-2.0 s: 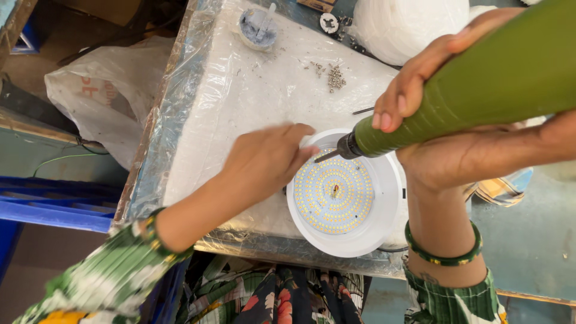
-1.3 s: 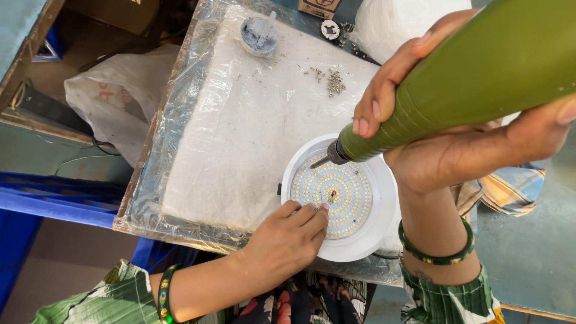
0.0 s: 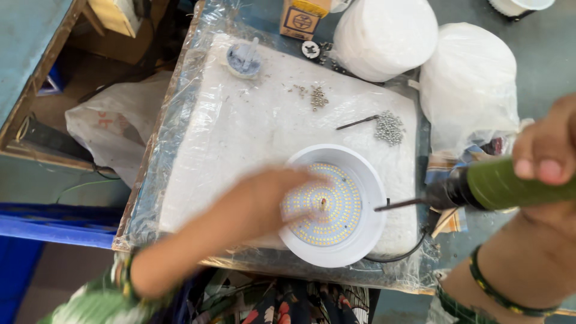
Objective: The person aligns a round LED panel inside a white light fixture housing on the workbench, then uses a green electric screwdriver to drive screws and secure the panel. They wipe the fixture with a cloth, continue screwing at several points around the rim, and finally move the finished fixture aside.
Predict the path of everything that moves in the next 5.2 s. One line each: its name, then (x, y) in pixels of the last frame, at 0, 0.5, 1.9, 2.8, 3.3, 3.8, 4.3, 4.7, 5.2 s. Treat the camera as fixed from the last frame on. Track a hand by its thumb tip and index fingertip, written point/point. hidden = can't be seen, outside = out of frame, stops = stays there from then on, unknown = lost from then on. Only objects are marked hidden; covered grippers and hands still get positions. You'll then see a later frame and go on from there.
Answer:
green electric screwdriver: (500, 184) (514, 281) (510, 276) (499, 276) (492, 279) (476, 254) (474, 257) stops
left hand: (315, 214)/(316, 181) (298, 106)/(302, 102) (343, 222)/(340, 215) (349, 230)/(346, 228) (341, 228)/(344, 228) (320, 279)/(325, 240) (321, 265)/(320, 252) stops
right hand: outside/(566, 173) outside outside outside outside (560, 294)/(552, 223) (549, 278)/(555, 244) (542, 283)/(554, 238) (526, 284)/(551, 239)

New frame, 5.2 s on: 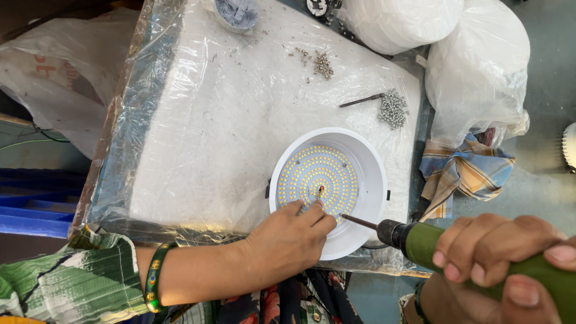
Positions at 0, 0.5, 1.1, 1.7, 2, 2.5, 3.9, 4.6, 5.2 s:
green electric screwdriver: (468, 257) (468, 259) (465, 258) (480, 221) (490, 233) (477, 277) (501, 319) (485, 301) (484, 283)
left hand: (309, 248)/(308, 234) (309, 248)/(309, 232) (307, 249)/(310, 230) (306, 246)/(309, 229) (306, 241)/(311, 224) (310, 242)/(310, 229) (318, 216)/(324, 209) (323, 207)/(318, 202) (329, 204)/(329, 200)
right hand: (520, 286)/(556, 248) (522, 287)/(557, 251) (518, 290)/(550, 252) (485, 223)/(516, 185) (461, 237)/(495, 203) (476, 291)/(458, 273) outside outside outside

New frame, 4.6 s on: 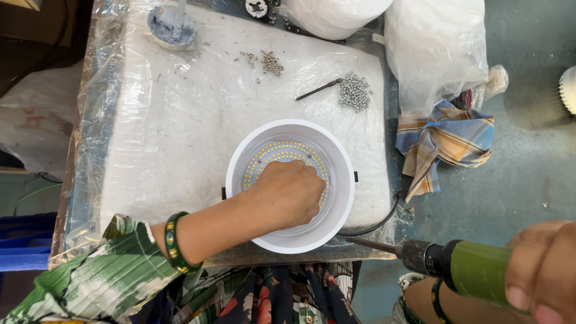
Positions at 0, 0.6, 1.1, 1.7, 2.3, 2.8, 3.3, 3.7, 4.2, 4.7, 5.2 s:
green electric screwdriver: (481, 272) (472, 252) (470, 249) (468, 255) (460, 261) (459, 261) (458, 263) (449, 242) (432, 228) (427, 222) (425, 226)
white round light fixture with LED panel: (290, 186) (290, 186) (290, 186) (293, 182) (291, 179) (291, 178) (292, 176) (294, 176) stops
left hand: (308, 202)/(304, 198) (315, 198)/(314, 195) (317, 198)/(317, 196) (280, 198)/(281, 196) (255, 199)/(248, 197) (253, 197)/(244, 190) (256, 192)/(251, 188) (263, 194)/(259, 189) (263, 194)/(264, 193) (253, 201)/(256, 206) (256, 201)/(254, 205)
right hand: outside/(570, 304) outside/(568, 281) outside/(553, 278) (570, 293)/(541, 278) (559, 291)/(522, 288) (562, 289)/(530, 282) outside/(535, 276) (490, 260)/(521, 206) (439, 233)/(472, 188) (429, 227)/(458, 187) (432, 232)/(461, 190)

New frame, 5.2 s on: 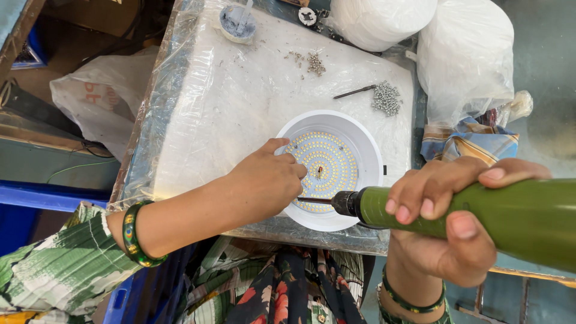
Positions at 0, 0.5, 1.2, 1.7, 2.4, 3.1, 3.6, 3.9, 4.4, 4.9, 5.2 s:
green electric screwdriver: (455, 211) (458, 216) (453, 213) (454, 206) (424, 186) (476, 210) (502, 228) (501, 230) (492, 234) (481, 220) (489, 216)
left hand: (283, 192)/(280, 196) (283, 190)/(280, 196) (283, 191)/(284, 195) (280, 192)/(286, 195) (286, 196)/(285, 197) (306, 215)/(302, 205) (298, 194)/(299, 192) (284, 191)/(292, 186) (289, 191)/(293, 189) (316, 195)/(317, 193) (318, 190)/(325, 188)
right hand: (462, 215)/(491, 179) (470, 222)/(498, 189) (468, 222)/(498, 184) (445, 209)/(474, 173) (403, 181)/(451, 143) (549, 204)/(539, 189) outside/(575, 221) outside outside/(566, 224) outside/(556, 250) outside/(570, 255)

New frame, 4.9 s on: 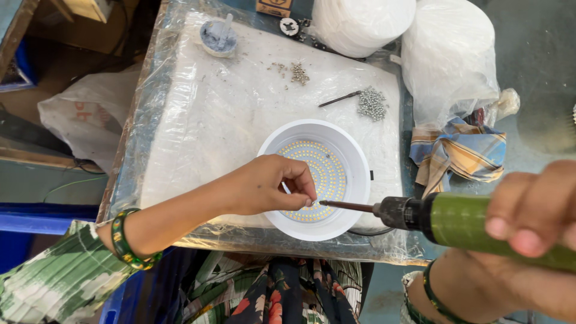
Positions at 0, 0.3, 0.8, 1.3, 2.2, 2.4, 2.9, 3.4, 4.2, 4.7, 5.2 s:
green electric screwdriver: (468, 222) (476, 218) (463, 215) (438, 195) (429, 194) (423, 199) (425, 196) (415, 196) (409, 188) (434, 202) (480, 222)
left hand: (306, 203)/(307, 201) (308, 198)/(315, 195) (308, 201)/(318, 186) (287, 194)/(307, 173) (289, 195)/(308, 180) (290, 197)/(309, 181) (294, 198)/(309, 182) (295, 195)/(309, 184) (295, 194)/(310, 183) (294, 196)/(310, 187) (290, 198)/(305, 194)
right hand: (561, 258)/(543, 250) outside/(557, 255) outside/(551, 236) (446, 182)/(482, 142) (425, 183)/(465, 143) (395, 189)/(433, 152) (402, 189)/(429, 164) (391, 184)/(406, 162) (383, 170)/(420, 140) (503, 200)/(503, 164) outside/(552, 244)

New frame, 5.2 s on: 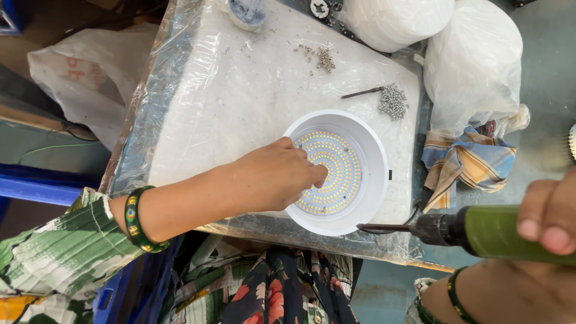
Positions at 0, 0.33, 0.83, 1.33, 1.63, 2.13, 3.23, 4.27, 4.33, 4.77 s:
green electric screwdriver: (491, 231) (508, 239) (500, 207) (491, 169) (442, 141) (430, 134) (414, 122) (530, 255) (526, 266) (502, 285)
white round light fixture with LED panel: (333, 172) (330, 173) (328, 184) (331, 181) (333, 180) (337, 179) (338, 178) (327, 174) (322, 174) (307, 169)
left hand: (297, 188)/(312, 186) (293, 205)/(290, 194) (274, 224)/(278, 213) (280, 220)/(293, 201) (282, 215)/(293, 195) (285, 216)/(295, 198) (285, 219)/(294, 199) (325, 219)/(325, 199) (332, 212)/(334, 198) (305, 209)/(306, 203)

